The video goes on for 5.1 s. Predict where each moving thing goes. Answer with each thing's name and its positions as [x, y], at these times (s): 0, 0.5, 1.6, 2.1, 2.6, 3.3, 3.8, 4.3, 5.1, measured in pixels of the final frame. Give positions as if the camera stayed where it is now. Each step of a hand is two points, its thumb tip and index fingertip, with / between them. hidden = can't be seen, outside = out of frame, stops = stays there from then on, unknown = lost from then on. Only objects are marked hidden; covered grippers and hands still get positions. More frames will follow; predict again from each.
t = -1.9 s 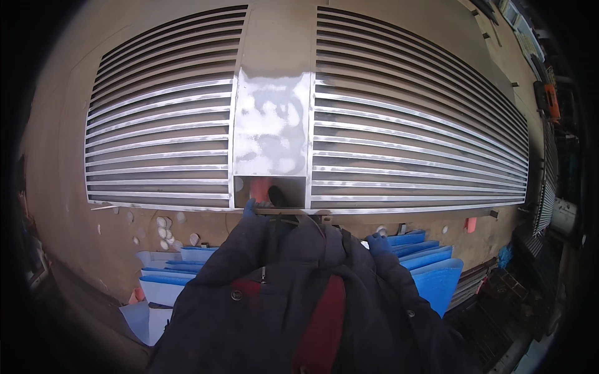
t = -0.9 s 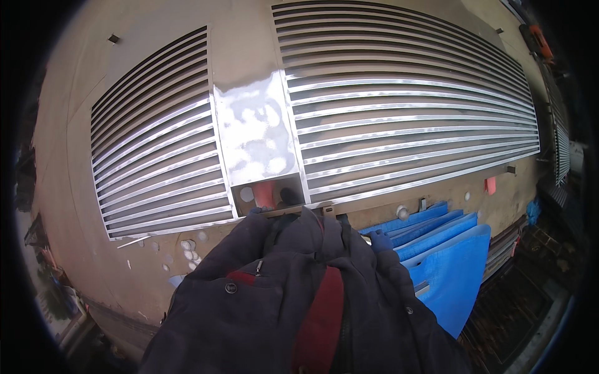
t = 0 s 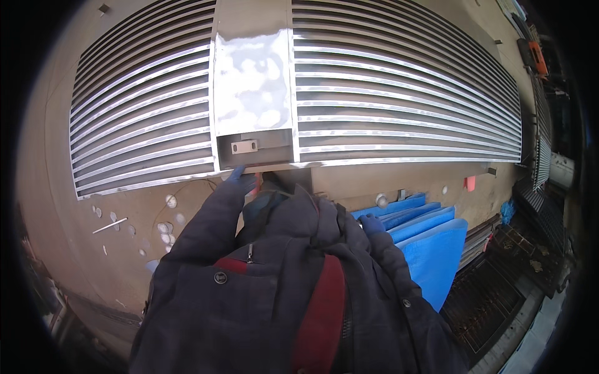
pneumatic disc sander with air hose: [361, 224] [356, 195] [315, 198] [328, 164] [327, 164] [310, 163] [319, 158] [325, 158] [337, 156]
left hand: [246, 171]/[249, 167] [254, 216]/[256, 214] [301, 230]/[287, 219] [334, 217]/[322, 205] [354, 193]/[342, 171] [342, 189]/[325, 168] [346, 186]/[330, 163] [347, 187]/[332, 163] [359, 187]/[349, 163]
right hand: [356, 226]/[359, 220] [354, 203]/[355, 191] [322, 201]/[310, 194] [335, 170]/[325, 159] [331, 166]/[323, 160] [322, 167]/[314, 158] [328, 163]/[321, 150] [331, 164]/[326, 149] [345, 163]/[338, 148]

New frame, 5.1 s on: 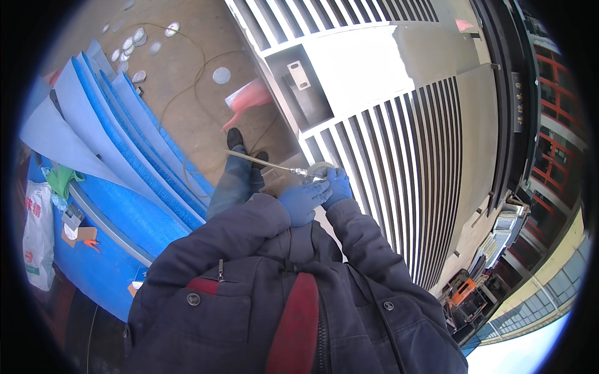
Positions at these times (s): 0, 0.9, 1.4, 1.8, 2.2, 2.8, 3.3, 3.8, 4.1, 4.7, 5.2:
pneumatic disc sander with air hose: [322, 174] [290, 136] [282, 104] [267, 74] [263, 66] [267, 66] [268, 61] [260, 53] [263, 65] [275, 90] [276, 86]
left hand: [311, 212]/[329, 189] [278, 171]/[297, 146] [260, 134]/[287, 113] [243, 108]/[267, 81] [242, 98]/[264, 70] [249, 100]/[265, 68] [251, 92]/[269, 65] [250, 85]/[268, 64] [259, 102]/[282, 72] [258, 121]/[289, 99] [260, 114]/[293, 90]
right hand: [316, 185]/[325, 171] [287, 138]/[293, 126] [279, 113]/[289, 100] [262, 86]/[271, 75] [256, 76]/[267, 65] [262, 79]/[273, 66] [266, 76]/[278, 63] [256, 66]/[261, 53] [257, 77]/[264, 69] [263, 94]/[270, 94] [264, 93]/[273, 92]

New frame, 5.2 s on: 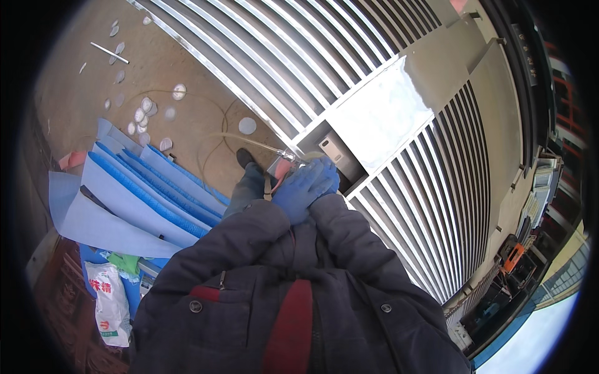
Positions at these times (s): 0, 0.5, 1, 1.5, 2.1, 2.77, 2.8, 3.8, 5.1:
pneumatic disc sander with air hose: [313, 164] [305, 157] [309, 160] [303, 170] [323, 181] [331, 187] [331, 188] [328, 189] [315, 175]
left hand: [309, 201]/[331, 177] [307, 196]/[324, 172] [300, 188]/[322, 165] [292, 184]/[312, 168] [315, 193]/[331, 175] [326, 197]/[336, 182] [326, 198]/[337, 182] [318, 195]/[332, 183] [309, 185]/[319, 165]
right hand: [302, 166]/[309, 160] [297, 165]/[303, 157] [300, 172]/[306, 157] [316, 203]/[337, 191] [329, 237]/[346, 236] [303, 227]/[307, 223] [303, 229]/[307, 224] [305, 249]/[308, 246] [315, 250]/[318, 247]

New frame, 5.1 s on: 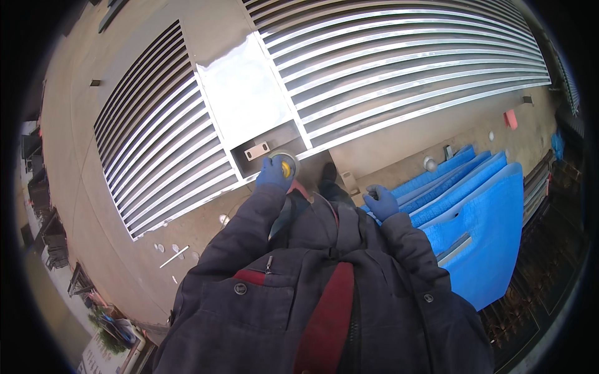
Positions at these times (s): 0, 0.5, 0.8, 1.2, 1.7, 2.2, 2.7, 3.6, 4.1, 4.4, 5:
pneumatic disc sander with air hose: [284, 166] [284, 166] [271, 175] [266, 173] [270, 171] [276, 172] [259, 181] [265, 176] [263, 177] [254, 187] [260, 181]
left hand: [290, 176]/[277, 160] [291, 175]/[278, 160] [280, 182]/[267, 169] [281, 181]/[272, 167] [288, 180]/[280, 166] [291, 185]/[285, 173] [274, 191]/[270, 184] [279, 186]/[273, 178] [275, 187]/[269, 181] [266, 195]/[261, 188] [272, 194]/[268, 187]
right hand: [363, 196]/[369, 190] [361, 188]/[371, 180] [296, 181]/[304, 165] [250, 183]/[251, 176] [256, 177]/[257, 171] [261, 175]/[260, 169] [244, 187]/[244, 182] [249, 184]/[249, 177] [247, 186]/[246, 180] [237, 197]/[236, 191] [244, 190]/[243, 184]

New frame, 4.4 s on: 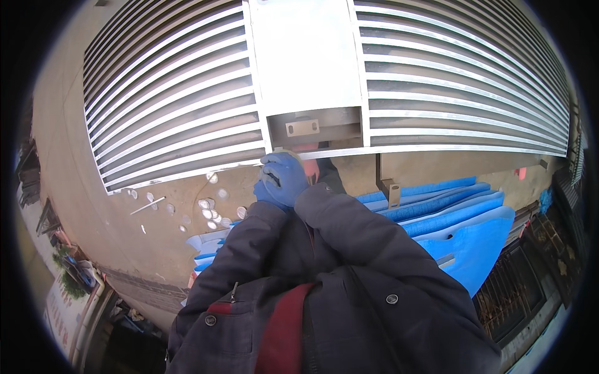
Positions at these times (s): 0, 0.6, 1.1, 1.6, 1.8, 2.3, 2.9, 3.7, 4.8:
pneumatic disc sander with air hose: [281, 166] [289, 162] [311, 156] [248, 172] [239, 176] [238, 175] [273, 166] [249, 182] [237, 171]
left hand: [289, 178]/[284, 167] [296, 177]/[291, 167] [315, 172]/[308, 163] [265, 182]/[259, 174] [258, 184]/[252, 175] [257, 183]/[251, 171] [282, 184]/[277, 170] [257, 197]/[249, 183] unknown
right hand: [262, 178]/[261, 169] [274, 172]/[273, 164] [301, 163]/[300, 158] [232, 183]/[230, 178] [224, 189]/[222, 181] [225, 184]/[223, 178] [255, 174]/[258, 167] [234, 188]/[237, 182] [220, 192]/[219, 179]

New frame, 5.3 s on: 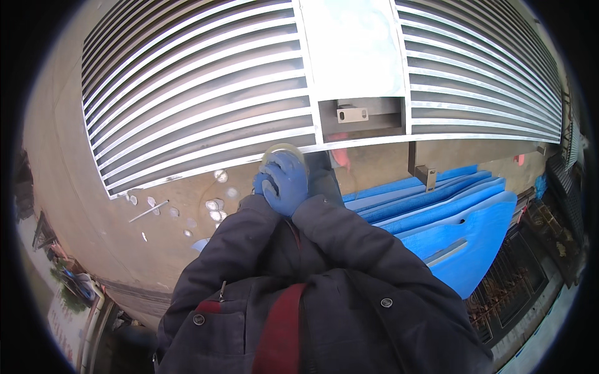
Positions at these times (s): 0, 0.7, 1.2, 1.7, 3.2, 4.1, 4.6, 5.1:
pneumatic disc sander with air hose: [283, 161] [291, 165] [296, 157] [259, 170] [255, 180] [295, 156] [284, 150] [289, 145]
right hand: [269, 183]/[270, 167] [275, 182]/[281, 162] [285, 169]/[287, 155] [242, 177]/[242, 167] [237, 199]/[236, 181] [283, 172]/[281, 151] [277, 156]/[273, 138] [302, 159]/[284, 128]

